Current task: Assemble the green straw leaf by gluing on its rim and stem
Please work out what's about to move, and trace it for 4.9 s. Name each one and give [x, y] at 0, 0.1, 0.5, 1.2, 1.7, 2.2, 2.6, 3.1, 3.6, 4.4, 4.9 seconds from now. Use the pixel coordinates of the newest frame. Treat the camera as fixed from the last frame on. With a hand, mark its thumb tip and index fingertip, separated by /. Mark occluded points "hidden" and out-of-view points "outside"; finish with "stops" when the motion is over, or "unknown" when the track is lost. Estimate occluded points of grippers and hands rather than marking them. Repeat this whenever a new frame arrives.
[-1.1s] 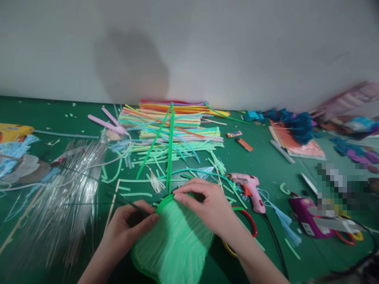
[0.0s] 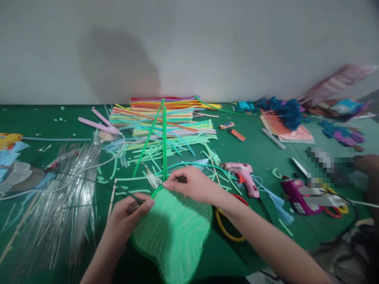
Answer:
green straw leaf: [173, 234] [172, 235] [173, 232] [175, 240] [174, 240] [174, 237] [171, 234] [164, 234] [168, 240] stops
red and yellow scissors: [225, 211] [225, 211] [225, 211] [225, 211] [225, 211] [225, 211] [225, 211] [225, 211] [225, 208] [210, 199] [205, 195]
long green rim strip: [214, 169] [214, 169] [222, 180] [210, 180] stops
left hand: [155, 199]/[150, 203] [155, 199]/[150, 202] [157, 205]/[151, 198] [159, 210]/[156, 202] [158, 210]/[157, 203] [157, 205]/[156, 198] [154, 203]/[152, 195] [142, 209]/[149, 192] [147, 218]/[161, 190] [149, 207]/[156, 180] [146, 206]/[153, 178]
right hand: [161, 185]/[167, 191] [161, 186]/[167, 191] [191, 151]/[189, 156] [166, 203]/[164, 195] [170, 207]/[167, 196] [175, 195]/[173, 193] [176, 190]/[171, 190] [203, 198]/[198, 192] [236, 218]/[221, 197] [215, 197]/[200, 191] [212, 192]/[196, 188]

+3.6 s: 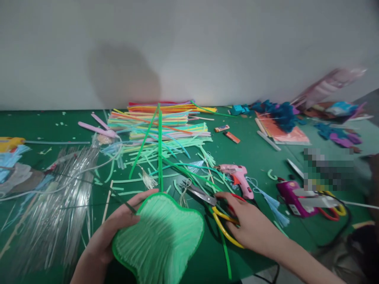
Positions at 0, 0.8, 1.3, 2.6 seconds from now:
red and yellow scissors: [216, 207] [192, 195] [187, 191] [196, 182]
left hand: [140, 217]/[155, 190] [142, 206]/[151, 181] [140, 205]/[147, 179] [140, 200]/[144, 177]
right hand: [229, 219]/[215, 198] [206, 197]/[192, 190] [203, 192]/[188, 187] [205, 178]/[191, 174]

